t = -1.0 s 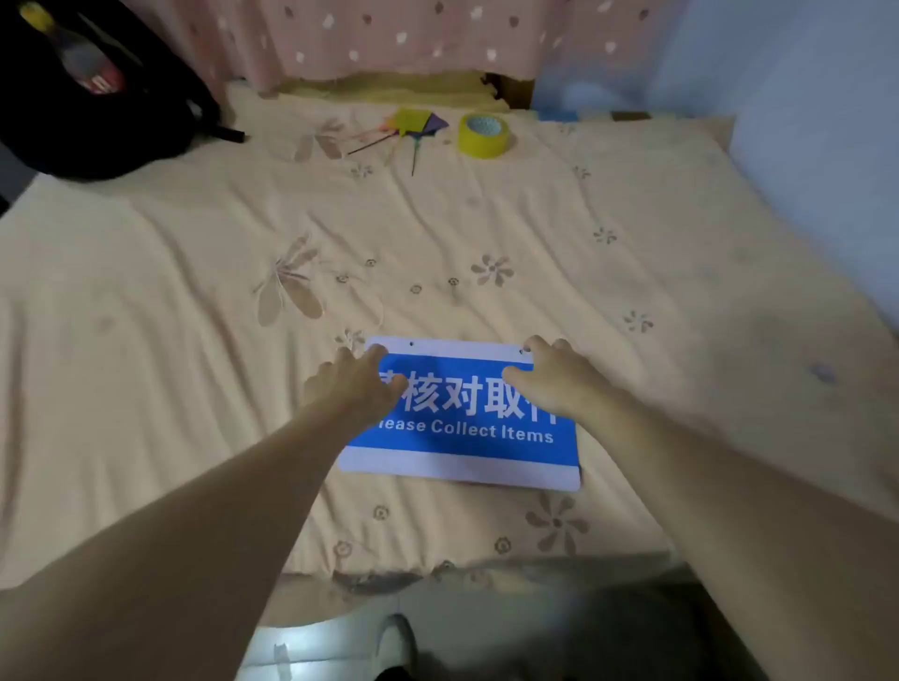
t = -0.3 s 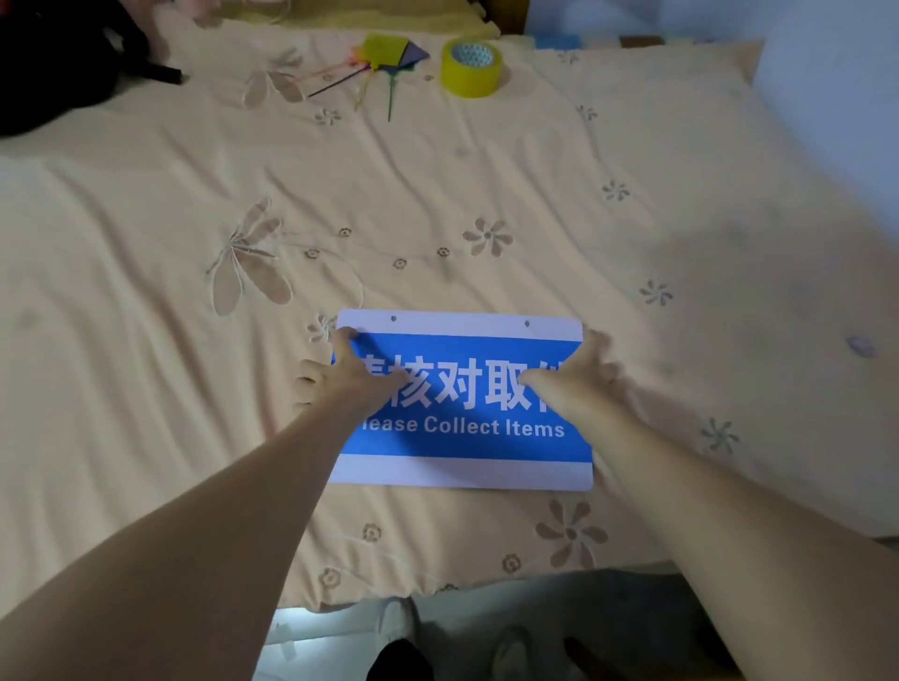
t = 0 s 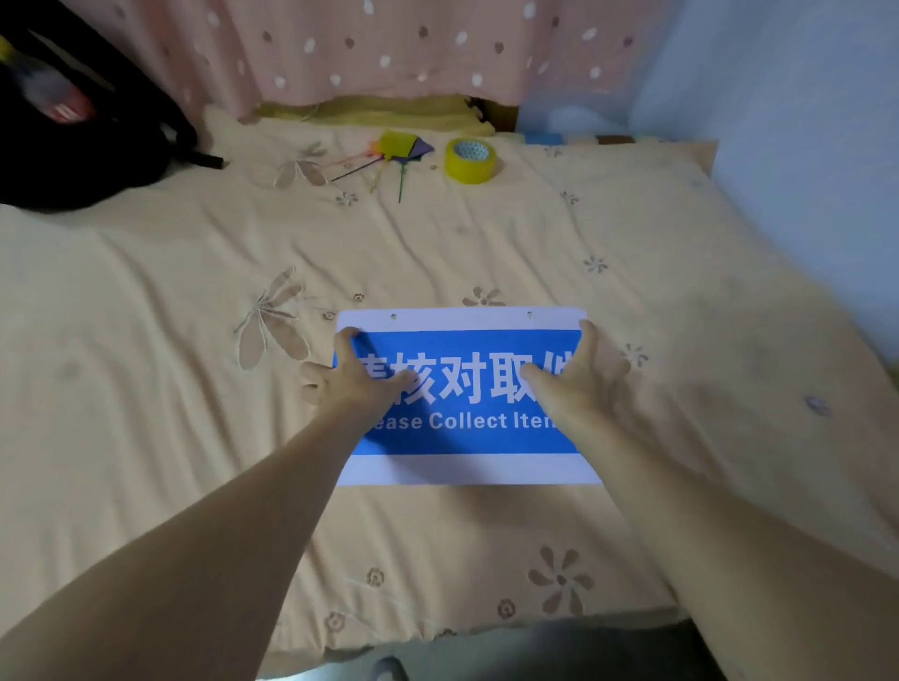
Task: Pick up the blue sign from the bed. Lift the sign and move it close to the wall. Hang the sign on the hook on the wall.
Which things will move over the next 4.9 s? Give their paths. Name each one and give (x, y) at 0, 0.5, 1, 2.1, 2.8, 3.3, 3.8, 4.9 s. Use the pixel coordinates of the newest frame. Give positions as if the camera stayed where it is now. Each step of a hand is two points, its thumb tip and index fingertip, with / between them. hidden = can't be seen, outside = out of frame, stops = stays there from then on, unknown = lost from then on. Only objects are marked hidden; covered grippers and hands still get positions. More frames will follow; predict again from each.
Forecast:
blue and white sign: (465, 393) outside hidden hidden hidden hidden hidden hidden
left hand: (412, 368)/(359, 337) outside unknown
right hand: (529, 361)/(583, 322) outside unknown

